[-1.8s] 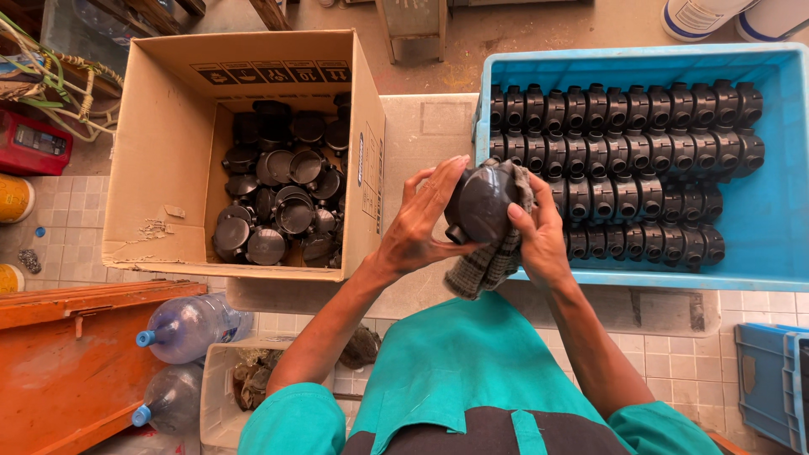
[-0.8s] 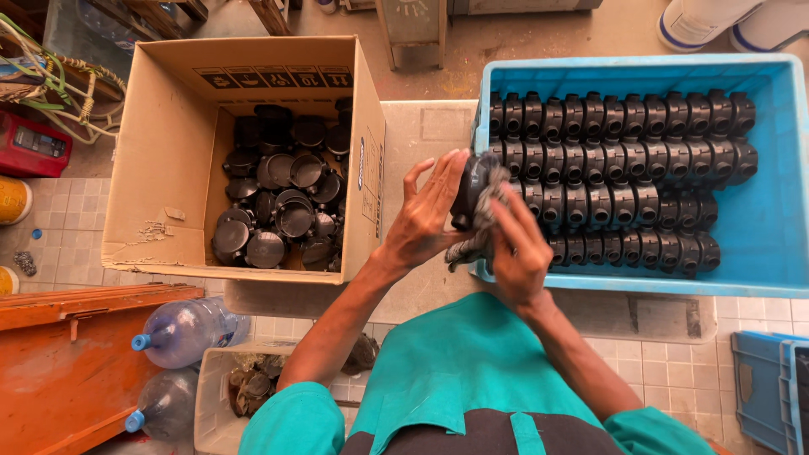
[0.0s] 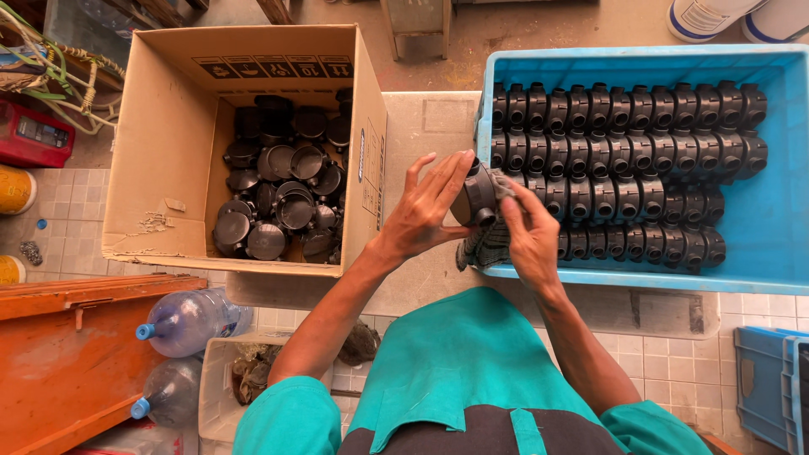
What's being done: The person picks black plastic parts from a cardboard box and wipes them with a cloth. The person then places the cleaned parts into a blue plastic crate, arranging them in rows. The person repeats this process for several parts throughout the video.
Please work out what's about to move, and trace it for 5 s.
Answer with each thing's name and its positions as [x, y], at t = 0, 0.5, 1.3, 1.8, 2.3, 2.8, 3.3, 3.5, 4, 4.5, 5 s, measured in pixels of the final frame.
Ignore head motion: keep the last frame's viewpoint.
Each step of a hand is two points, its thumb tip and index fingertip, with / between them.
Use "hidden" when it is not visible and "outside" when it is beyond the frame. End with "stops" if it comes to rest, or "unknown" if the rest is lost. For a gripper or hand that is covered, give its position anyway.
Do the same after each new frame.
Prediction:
black round plastic junction box: [475, 195] [476, 194] [471, 181] [491, 190] [476, 174] [487, 174] [487, 201] [486, 183] [480, 176] [483, 181] [489, 172]
grey checked cloth: [493, 230] [489, 202] [503, 209] [508, 237] [499, 215] [503, 212] [522, 221] [517, 218] [509, 207] [507, 214] [512, 216]
left hand: [480, 225]/[473, 157] [495, 214]/[480, 159] [488, 200]/[464, 150] [496, 233]/[481, 152] [488, 216]/[468, 140] [491, 219]/[465, 143] [471, 231]/[503, 167] [476, 217]/[485, 144] [494, 211]/[460, 142] [490, 217]/[484, 143] [507, 202]/[482, 141]
right hand: [504, 200]/[502, 177] [492, 200]/[487, 190] [498, 211]/[490, 199] [525, 190]/[521, 166] [502, 211]/[511, 176] [492, 206]/[517, 173] [507, 193]/[510, 169] [522, 188]/[530, 162] [503, 205]/[512, 180] [512, 201]/[519, 174] [519, 187]/[529, 158]

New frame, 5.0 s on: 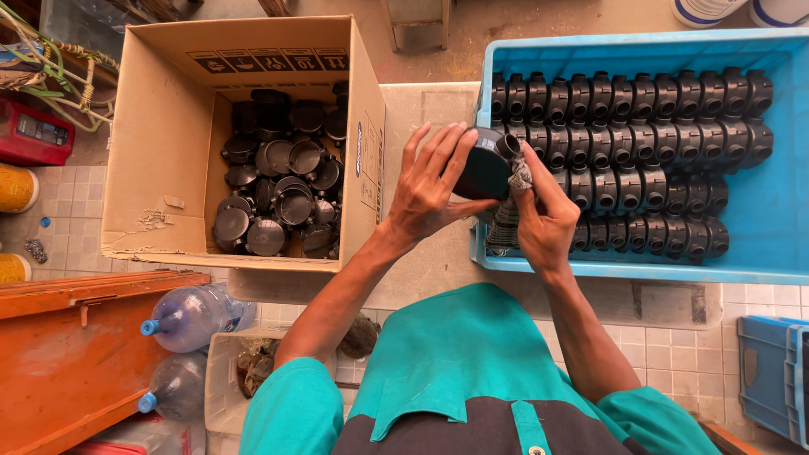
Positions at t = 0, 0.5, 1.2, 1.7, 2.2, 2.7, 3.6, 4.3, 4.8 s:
black round plastic junction box: [485, 164] [489, 181] [479, 180] [425, 170] [439, 189] [601, 207] [680, 197] [690, 187] [690, 187]
grey checked cloth: [511, 209] [523, 204] [506, 210] [541, 196] [500, 214] stops
left hand: [504, 194]/[477, 132] [474, 216]/[486, 143] [491, 215]/[486, 147] [450, 200]/[416, 139] [455, 227]/[437, 154] [576, 240]/[609, 162] [652, 224]/[680, 174] [634, 211]/[631, 166] [332, 178]/[300, 148]
right hand: [516, 179]/[526, 149] [512, 195]/[525, 169] [515, 190]/[525, 158] [539, 186]/[544, 159] [480, 203]/[477, 175] [584, 231]/[627, 194] [672, 221]/[691, 194] [673, 197]/[712, 155] [380, 169]/[376, 134]

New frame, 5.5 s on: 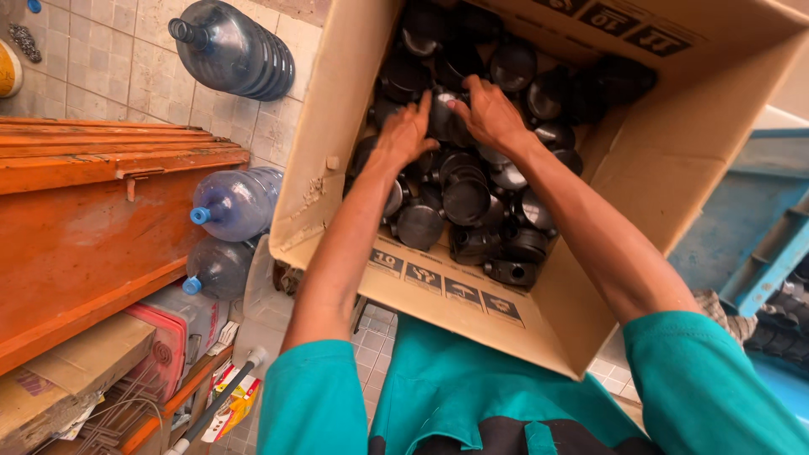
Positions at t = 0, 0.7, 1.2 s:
black round plastic junction box: [446, 118] [512, 116] [744, 340]
left hand: [438, 146]/[427, 90] [496, 158]/[486, 96] [733, 389]/outside
right hand: [450, 102]/[465, 86] [510, 129]/[529, 92] [734, 360]/[751, 282]

